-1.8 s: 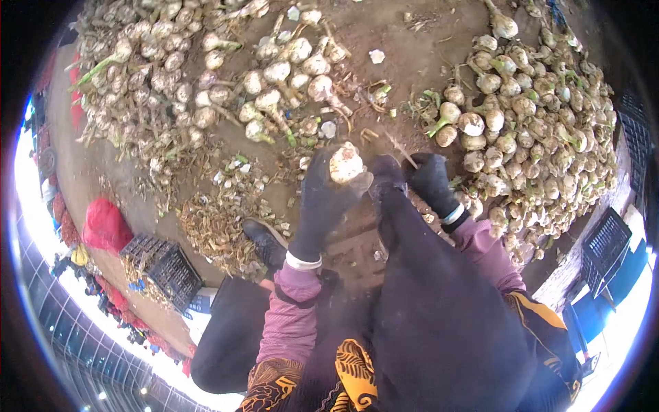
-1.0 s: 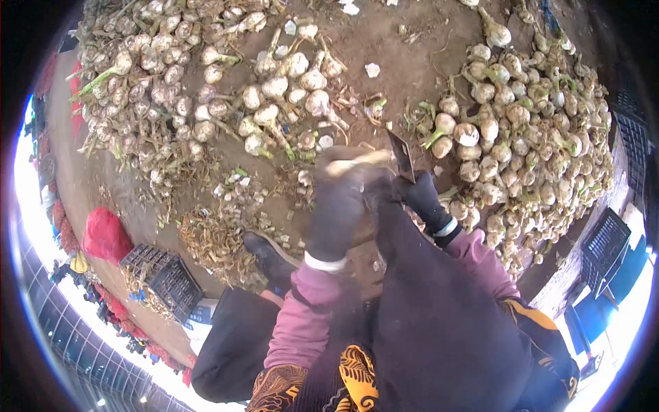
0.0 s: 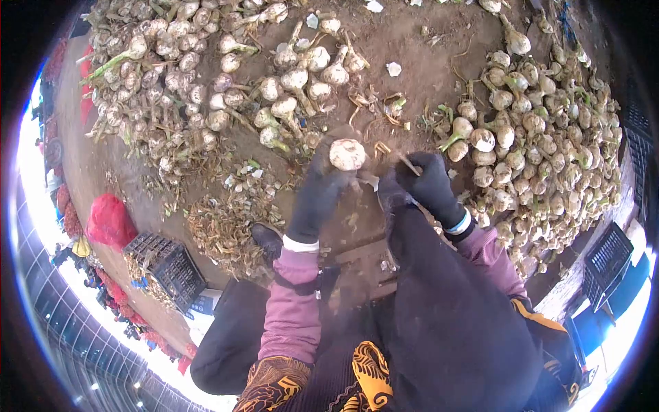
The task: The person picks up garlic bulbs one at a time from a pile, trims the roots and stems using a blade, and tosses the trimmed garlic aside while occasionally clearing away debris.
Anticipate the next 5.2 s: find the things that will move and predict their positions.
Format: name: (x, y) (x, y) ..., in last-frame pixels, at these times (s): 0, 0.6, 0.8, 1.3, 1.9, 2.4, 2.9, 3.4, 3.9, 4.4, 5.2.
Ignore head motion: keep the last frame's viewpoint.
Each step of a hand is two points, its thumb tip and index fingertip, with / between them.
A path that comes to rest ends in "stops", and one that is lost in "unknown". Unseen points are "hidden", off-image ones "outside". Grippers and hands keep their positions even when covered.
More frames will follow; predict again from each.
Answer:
metal cleaver: (408, 163) (352, 215) (355, 210) (411, 162) (392, 171) (371, 168) (402, 158) (418, 153) (413, 142) (437, 149) (388, 163)
pinkish garlic bulb: (347, 154) (350, 184) (352, 183) (356, 179) (344, 179) (348, 180) (340, 178) (387, 171) (386, 188) hidden hidden
green-stemmed garlic bulb: (269, 137) (269, 137) (269, 137) (269, 137) (269, 137) (269, 137) (269, 137) (269, 137) (269, 137) (269, 137) (315, 169)
left hand: (352, 169)/(348, 139) (371, 219)/(347, 176) (370, 215)/(348, 179) (378, 196)/(364, 170) (352, 181)/(330, 158) (354, 181)/(333, 156) (346, 184)/(341, 168) (408, 181)/(398, 156) (398, 182)/(390, 168) (360, 138)/(341, 115) (319, 186)/(315, 161)
right hand: (394, 173)/(403, 167) (383, 201)/(387, 188) (380, 197)/(387, 186) (409, 177)/(418, 178) (403, 191)/(412, 187) (385, 183)/(389, 182) (391, 178)/(396, 177) (408, 182)/(413, 180) (409, 174)/(412, 176) (426, 178)/(428, 182) (383, 182)/(389, 175)

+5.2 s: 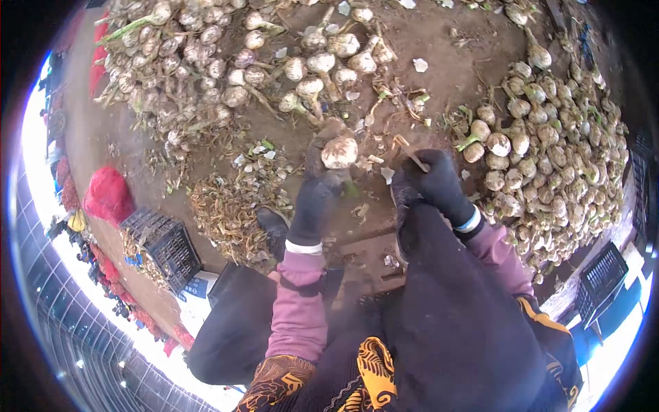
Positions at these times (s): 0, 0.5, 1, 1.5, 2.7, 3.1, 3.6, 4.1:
metal cleaver: (411, 154) (363, 207) (371, 199) (373, 198) (417, 166) (432, 133) (441, 145) (359, 201)
green-stemmed garlic bulb: (339, 152) (365, 169) (373, 172) (376, 175) (372, 177) (560, 211) hidden hidden
garlic bulb: (289, 102) (289, 102) (289, 102) (289, 102) (289, 102) (289, 102) (295, 110) (361, 169)
left hand: (342, 170)/(340, 144) (371, 203)/(367, 180) (385, 196)/(370, 163) (391, 204)/(384, 173) (392, 174)/(391, 164) (452, 161)/(448, 137) (308, 117)/(289, 104) (359, 208)/(358, 186)
right hand: (404, 173)/(411, 167) (401, 197)/(406, 180) (403, 193)/(407, 177) (399, 190)/(403, 176) (406, 181)/(410, 168) (430, 180)/(429, 176) (433, 170)/(436, 177) (396, 197)/(399, 180)

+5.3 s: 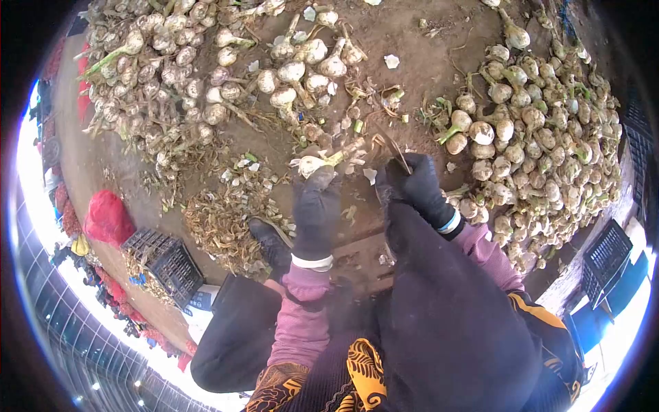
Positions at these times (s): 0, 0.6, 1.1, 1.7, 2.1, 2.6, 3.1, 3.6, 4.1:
metal cleaver: (398, 154) (413, 143) (423, 135) (335, 214) (350, 201) (405, 157) (393, 152) (432, 96) (391, 92)
garlic bulb: (311, 167) (562, 191) hidden hidden hidden hidden hidden hidden hidden
garlic bulb: (283, 98) (283, 98) (297, 118) (340, 172) (347, 173) (343, 171) (334, 173) (566, 148) hidden
left hand: (328, 174)/(322, 158) (405, 160)/(390, 126) (303, 128)/(285, 107) (347, 210)/(344, 184) (356, 205)/(346, 178) (366, 181)/(341, 156) (342, 184)/(337, 162) (402, 171)/(394, 135) (274, 205)/(262, 194)
right hand: (384, 170)/(388, 167) (409, 169)/(409, 171) (411, 162)/(413, 169) (370, 200)/(379, 183) (374, 192)/(378, 177) (400, 169)/(405, 169) (390, 173)/(398, 168) (415, 130)/(419, 122) (413, 139)/(412, 117)

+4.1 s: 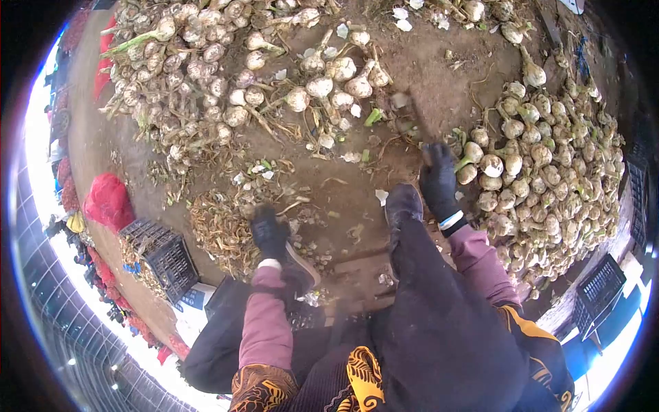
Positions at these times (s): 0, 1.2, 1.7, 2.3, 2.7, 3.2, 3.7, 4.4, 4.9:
metal cleaver: (412, 118) (392, 146) (374, 184) (348, 220) (358, 211) (388, 175) (353, 221) (354, 218) (362, 206)
garlic bulb: (298, 99) (316, 140) (340, 185) (350, 191) (350, 194) (357, 192) (354, 190) stops
left hand: (283, 214)/(273, 202) (326, 154)/(310, 125) (360, 206)/(350, 182) (354, 233)/(352, 215) (363, 214)/(355, 193) (374, 208)/(358, 178) (361, 207)/(353, 179) (356, 230)/(350, 204) (366, 210)/(349, 185)
right hand: (427, 166)/(428, 145) (408, 202)/(404, 175) (381, 205)/(385, 185) (381, 217)/(387, 200) (376, 214)/(383, 197) (394, 199)/(399, 186) (386, 220)/(392, 207) (388, 217)/(397, 205) (385, 210)/(393, 200)

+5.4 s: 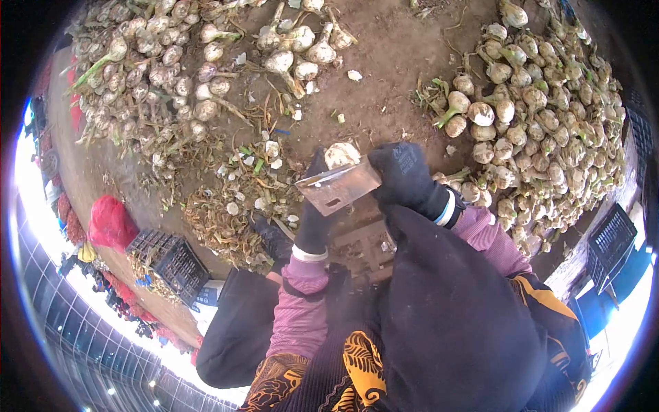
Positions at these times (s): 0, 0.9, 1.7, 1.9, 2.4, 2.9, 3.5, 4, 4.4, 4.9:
metal cleaver: (339, 186) (379, 130) (417, 129) (413, 122) (323, 187) (342, 175) (333, 173) (383, 133) (386, 135) (401, 108)
garlic bulb: (342, 157) (318, 149) (544, 143) (544, 143) hidden hidden hidden hidden hidden hidden
garlic bulb: (279, 62) (279, 62) (281, 61) (288, 77) (323, 151) (331, 159) (328, 146) (327, 146) (301, 141) (473, 146)
left hand: (350, 186)/(342, 162) (313, 159)/(323, 134) (290, 63)/(265, 57) (297, 80)/(283, 69) (332, 177)/(322, 153) (348, 185)/(336, 165) (350, 176)/(346, 154) (350, 150)/(314, 127) (306, 146)/(311, 125) (407, 153)/(398, 118)
right hand: (369, 183)/(375, 168) (374, 152)/(377, 147) (406, 151)/(407, 161) (402, 146)/(406, 151) (358, 181)/(358, 161) (361, 175)/(368, 160) (365, 178)/(369, 159) (384, 154)/(393, 152) (371, 149)/(374, 152) (400, 155)/(396, 150)

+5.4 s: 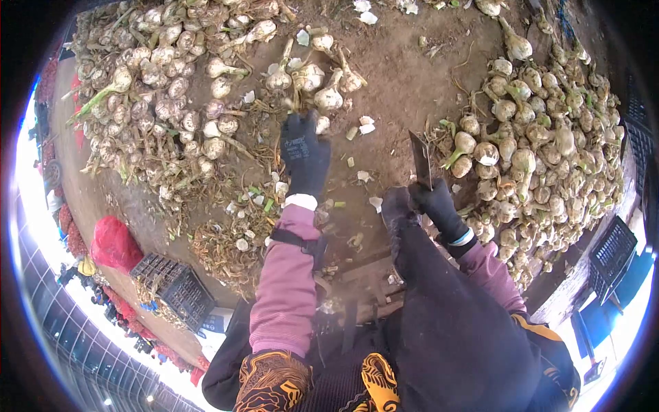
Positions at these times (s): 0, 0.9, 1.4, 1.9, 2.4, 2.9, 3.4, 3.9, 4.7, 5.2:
metal cleaver: (420, 161) (353, 239) (404, 181) (403, 191) (432, 159) (416, 160) (352, 246) (361, 238) (396, 188) (419, 161)
small garlic bulb: (320, 124) (354, 203) (354, 206) (345, 203) (586, 217) hidden hidden hidden hidden hidden
garlic bulb: (328, 98) (328, 98) (328, 98) (328, 98) (328, 98) (344, 143) (361, 215) (362, 217) (346, 209) (571, 245)
left hand: (321, 136)/(312, 116) (366, 232)/(348, 206) (377, 215)/(357, 192) (360, 205)/(360, 198) (392, 153)/(383, 118) (343, 156)/(333, 139) (364, 239)/(363, 217) (368, 239)/(358, 212) (355, 204)/(344, 180) (477, 218)/(471, 170)
right hand: (412, 187)/(414, 195) (382, 228)/(388, 211) (408, 200)/(414, 193) (390, 201)/(393, 193) (412, 186)/(412, 183) (406, 183)/(408, 186) (391, 232)/(397, 218) (390, 227)/(395, 211) (388, 205)/(391, 194) (423, 190)/(421, 183)

